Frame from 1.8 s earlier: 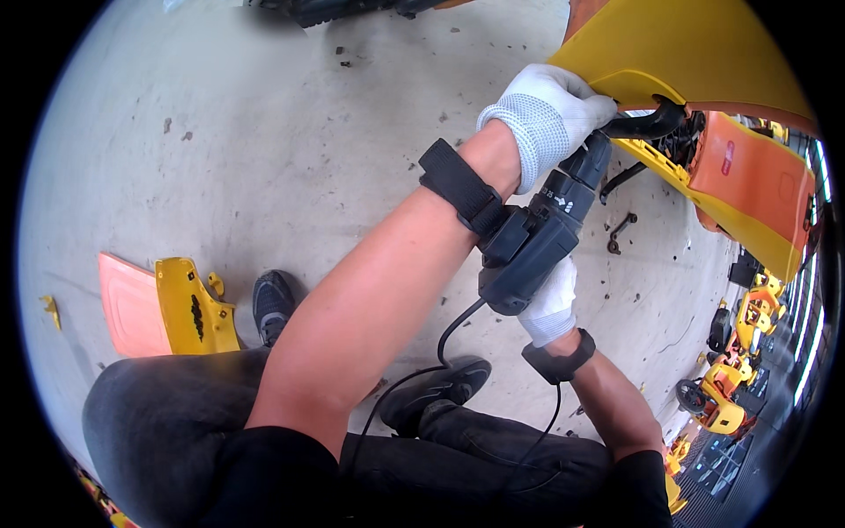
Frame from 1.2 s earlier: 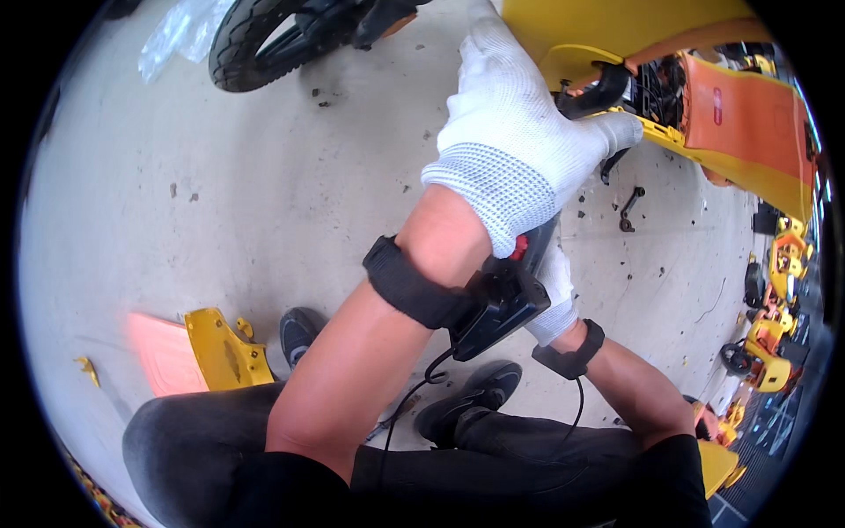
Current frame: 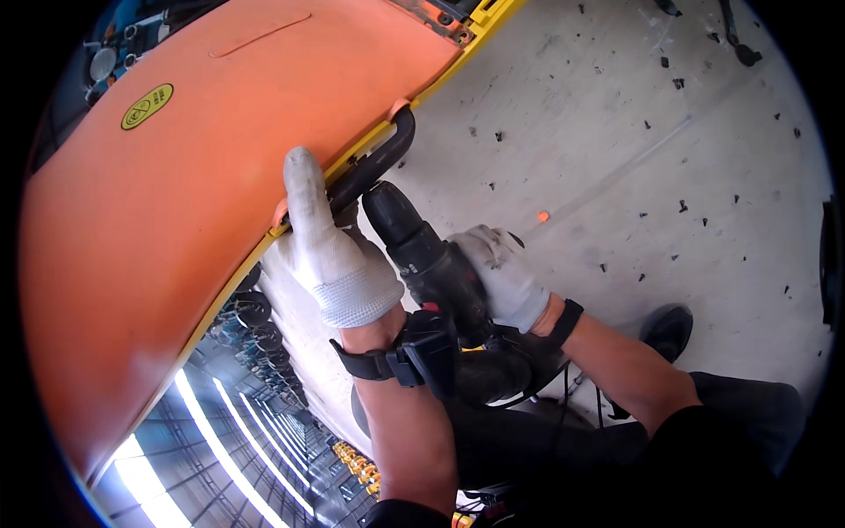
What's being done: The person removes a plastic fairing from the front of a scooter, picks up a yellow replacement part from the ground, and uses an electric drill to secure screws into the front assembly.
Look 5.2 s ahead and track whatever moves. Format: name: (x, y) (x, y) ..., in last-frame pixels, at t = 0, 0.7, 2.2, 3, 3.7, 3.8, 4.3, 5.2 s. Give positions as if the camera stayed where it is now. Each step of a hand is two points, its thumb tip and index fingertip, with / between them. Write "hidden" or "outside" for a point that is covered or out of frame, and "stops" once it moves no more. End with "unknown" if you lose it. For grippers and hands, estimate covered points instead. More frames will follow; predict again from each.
black cordless drill: (433, 271) (433, 270) (440, 270) (447, 274) (464, 259) (464, 257) (458, 261) (455, 262)
left hand: (294, 153)/(317, 140) (289, 158)/(319, 138) (300, 161)/(303, 142) (295, 158)/(301, 160) (305, 158)/(310, 161) (309, 159)/(307, 167) (301, 160)/(306, 159) (299, 162)/(308, 158)
right hand: (458, 284)/(450, 239) (463, 286)/(456, 251) (445, 287)/(442, 254) (458, 303)/(465, 264) (464, 280)/(456, 245) (468, 272)/(457, 241) (458, 277)/(450, 254) (455, 280)/(448, 255)

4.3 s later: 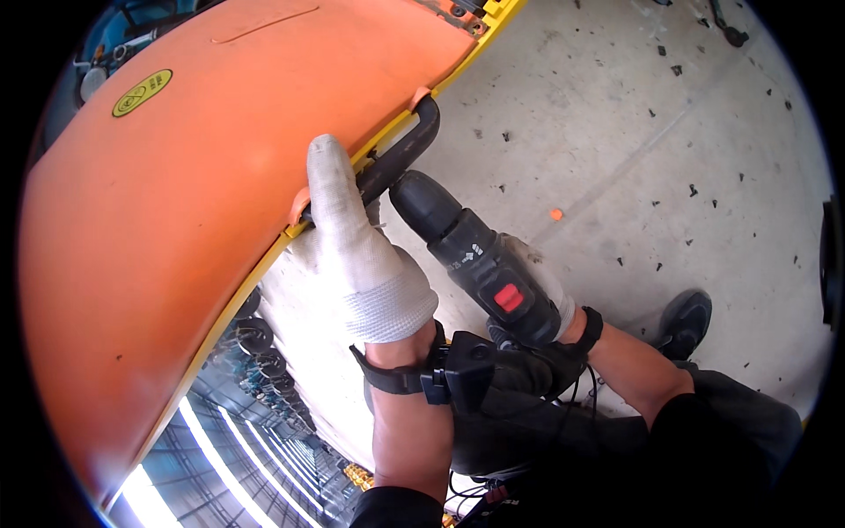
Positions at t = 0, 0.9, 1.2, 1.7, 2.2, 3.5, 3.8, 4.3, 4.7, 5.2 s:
black cordless drill: (481, 264) (477, 265) (470, 264) (461, 270) (455, 272) (450, 280) (442, 269) (443, 261) (445, 257) (440, 267)
left hand: (318, 147)/(320, 153) (316, 149)/(321, 152) (331, 162)/(327, 166) (329, 171)/(324, 161) (334, 170)/(329, 165) (331, 164)/(332, 168) (321, 154)/(314, 151) (306, 158)/(297, 151) (307, 156)/(293, 142) (307, 157)/(303, 146)
right hand: (483, 281)/(470, 258) (479, 284)/(469, 259) (479, 274)/(477, 242) (477, 274)/(472, 253) (473, 274)/(468, 251) (455, 284)/(455, 259) (464, 264)/(460, 244) (478, 250)/(466, 221) (481, 240)/(470, 211) (469, 262)/(464, 224)

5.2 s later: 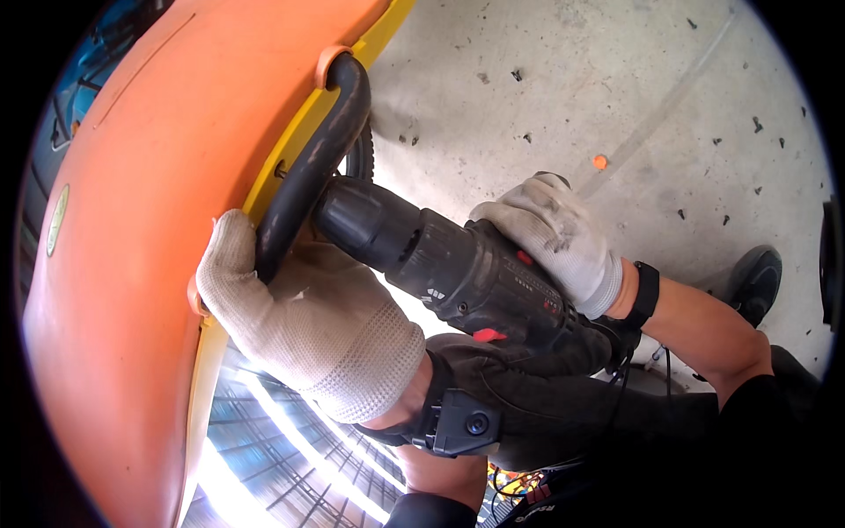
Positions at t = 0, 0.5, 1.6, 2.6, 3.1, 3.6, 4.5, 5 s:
black cordless drill: (456, 269) (447, 282) (461, 265) (467, 230) (457, 229) (456, 247) (444, 270) (454, 252)
right hand: (493, 253)/(477, 209) (478, 283)/(461, 240) (499, 247)/(480, 208) (521, 205)/(500, 167) (512, 195)/(486, 163) (486, 230)/(462, 195) (476, 249)/(456, 215) (497, 221)/(482, 193)

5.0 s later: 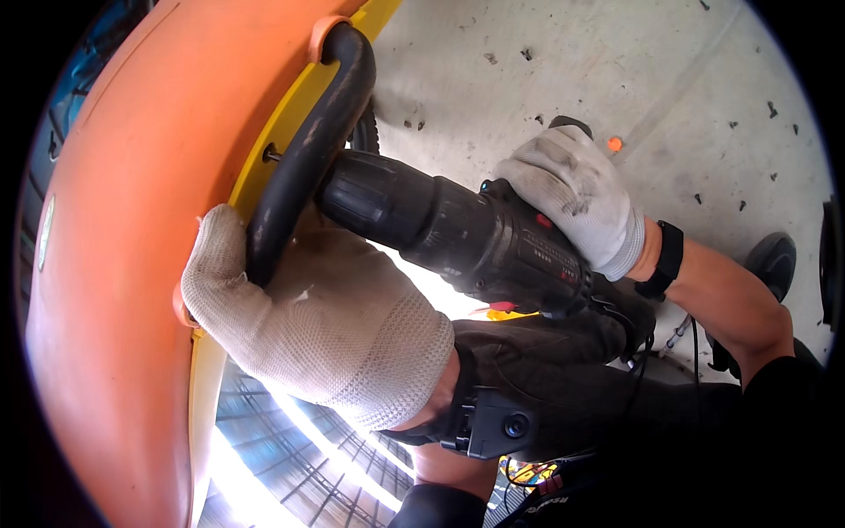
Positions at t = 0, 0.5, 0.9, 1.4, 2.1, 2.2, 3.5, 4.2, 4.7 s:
black cordless drill: (469, 240) (461, 244) (458, 246) (456, 248) (464, 246) (461, 246) (532, 212) (545, 137) (536, 136)
left hand: (191, 225)/(217, 178) (199, 224)/(224, 179) (199, 227)/(224, 179) (202, 222)/(220, 173) (208, 217)/(214, 179) (210, 219)/(214, 183) (235, 243)/(228, 198) (231, 257)/(232, 207) (245, 249)/(253, 194)
right hand: (513, 206)/(496, 176) (507, 203)/(489, 182) (515, 198)/(520, 201) (515, 203)/(520, 200) (518, 209)/(515, 198) (517, 210)/(514, 199) (566, 197)/(552, 166) (571, 155)/(577, 131) (559, 155)/(564, 135)

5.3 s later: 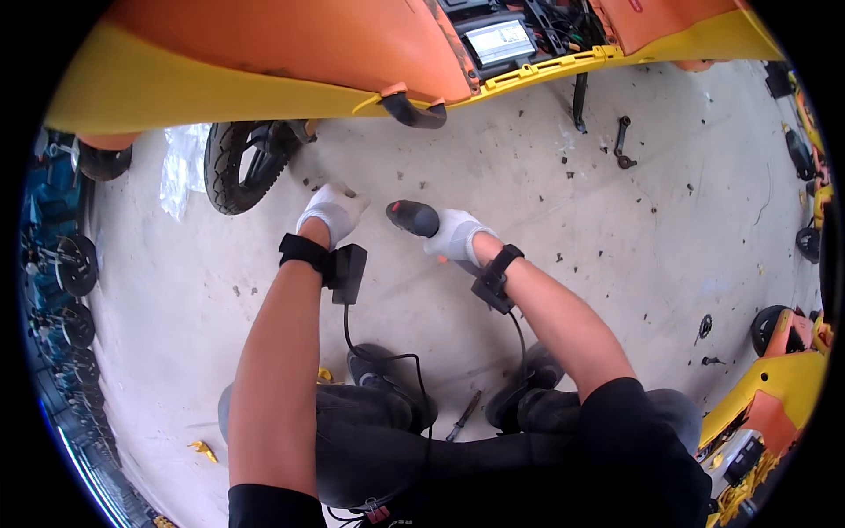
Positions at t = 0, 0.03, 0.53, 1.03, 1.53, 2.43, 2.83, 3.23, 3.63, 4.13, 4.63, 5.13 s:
black cordless drill: (415, 219) (419, 218) (547, 229) (567, 250) (566, 263) (584, 262) (642, 278) (630, 283) (636, 273) (589, 241) (462, 271) (447, 315)
left hand: (364, 198)/(349, 205) (369, 194)/(354, 198) (412, 111)/(382, 94) (404, 112)/(394, 97) (385, 87)/(398, 86) (453, 165)/(454, 167) (597, 200)/(590, 195) (633, 205)/(624, 194) (596, 213)/(592, 212) (457, 192)/(458, 185) (350, 225)/(360, 223) (266, 389)/(278, 380)
right hand: (436, 244)/(436, 246) (444, 242)/(445, 243) (568, 259)/(570, 247) (585, 279)/(591, 273) (589, 281)/(587, 275) (606, 283)/(605, 282) (642, 304)/(644, 302) (644, 304)/(640, 301) (653, 292)/(649, 292) (611, 259)/(612, 251) (487, 280)/(492, 269) (467, 331)/(478, 315)

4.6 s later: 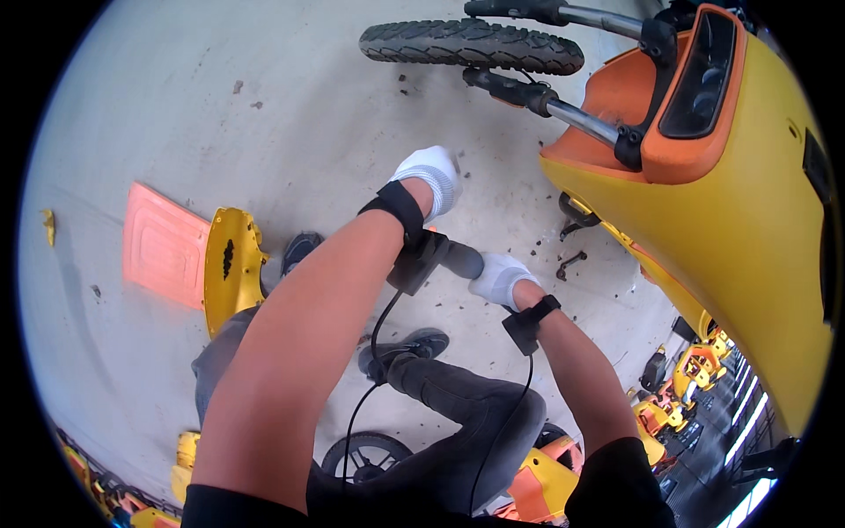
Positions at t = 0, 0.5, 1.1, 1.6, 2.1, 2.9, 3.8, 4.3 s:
black cordless drill: (461, 260) (430, 279) (341, 171) outside (551, 0) outside hidden outside
left hand: (451, 178)/(448, 177) (286, 252)/(301, 248) (175, 455)/(179, 452) unknown
right hand: (477, 282)/(477, 275) (445, 303)/(449, 295) (353, 220)/(369, 216) outside/(456, 41) outside/(509, 39) outside unknown

